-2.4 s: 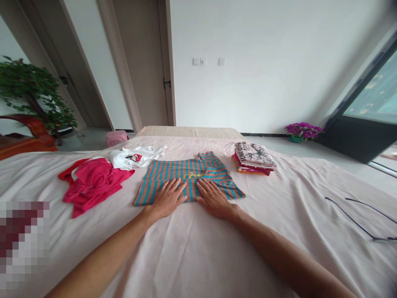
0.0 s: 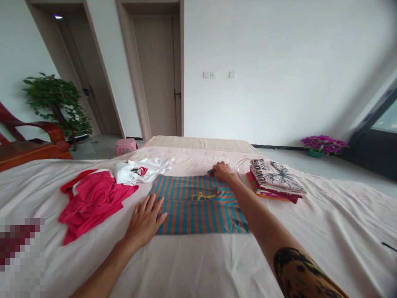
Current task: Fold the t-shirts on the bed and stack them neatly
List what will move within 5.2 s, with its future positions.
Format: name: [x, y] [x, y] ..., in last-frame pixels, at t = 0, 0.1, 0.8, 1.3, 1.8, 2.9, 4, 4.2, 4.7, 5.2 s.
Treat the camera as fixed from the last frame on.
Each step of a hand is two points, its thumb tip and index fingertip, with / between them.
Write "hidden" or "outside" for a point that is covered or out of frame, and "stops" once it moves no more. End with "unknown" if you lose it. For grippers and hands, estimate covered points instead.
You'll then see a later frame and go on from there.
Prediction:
teal and orange striped t-shirt: [194, 204] [196, 204] [192, 209] [191, 212] [194, 214] [195, 213] [194, 214] [195, 214] [196, 215] [197, 212]
left hand: [164, 214]/[162, 200] [164, 214]/[163, 200] [154, 189]/[161, 185] [147, 195]/[151, 194] [143, 212]/[148, 212] [148, 213]/[152, 212] [139, 221]/[145, 223] [139, 223]/[145, 226] [177, 203]/[187, 199] [173, 213]/[173, 198]
right hand: [214, 173]/[214, 171] [216, 172]/[215, 170] [237, 206]/[229, 203] [246, 210]/[238, 209] [253, 224]/[246, 222] [243, 190]/[240, 183] [250, 226]/[244, 227] [252, 232]/[245, 233] [223, 209]/[215, 200] [231, 209]/[228, 195]

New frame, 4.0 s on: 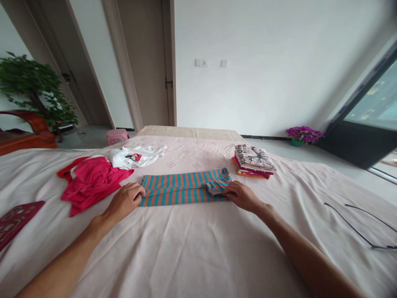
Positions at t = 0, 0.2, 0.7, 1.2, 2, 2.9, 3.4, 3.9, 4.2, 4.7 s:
left hand: [137, 196]/[143, 197] [137, 197]/[143, 199] [170, 179]/[179, 177] [167, 189]/[167, 178] [139, 194]/[141, 195] [164, 182]/[165, 177] [164, 182]/[163, 175] [163, 181]/[162, 175] [177, 185]/[181, 179] [205, 189]/[211, 183]
right hand: [229, 195]/[225, 196] [230, 198]/[225, 200] [208, 183]/[202, 177] [216, 185]/[214, 175] [214, 195]/[205, 194] [228, 171]/[227, 167] [232, 172]/[233, 165] [232, 176]/[232, 170] [231, 175]/[229, 168] [230, 175]/[226, 166]

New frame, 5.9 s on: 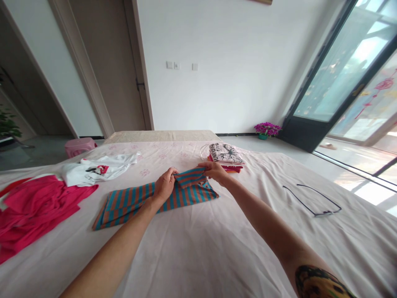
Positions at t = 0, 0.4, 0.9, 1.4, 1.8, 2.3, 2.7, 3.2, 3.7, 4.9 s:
left hand: [171, 177]/[178, 174] [180, 182]/[178, 180] [176, 179]/[177, 178] [175, 184]/[180, 182] [178, 195]/[186, 190] [185, 193]/[187, 194] [182, 190]/[185, 189] [144, 195]/[146, 192] [106, 216]/[110, 210] [156, 192]/[154, 181]
right hand: [205, 175]/[198, 166] [207, 178]/[197, 169] [203, 173]/[198, 168] [206, 176]/[202, 173] [212, 190]/[206, 186] [205, 171]/[206, 167] [201, 172]/[199, 166] [191, 188]/[190, 178] [187, 191]/[186, 184] [183, 185]/[181, 175]

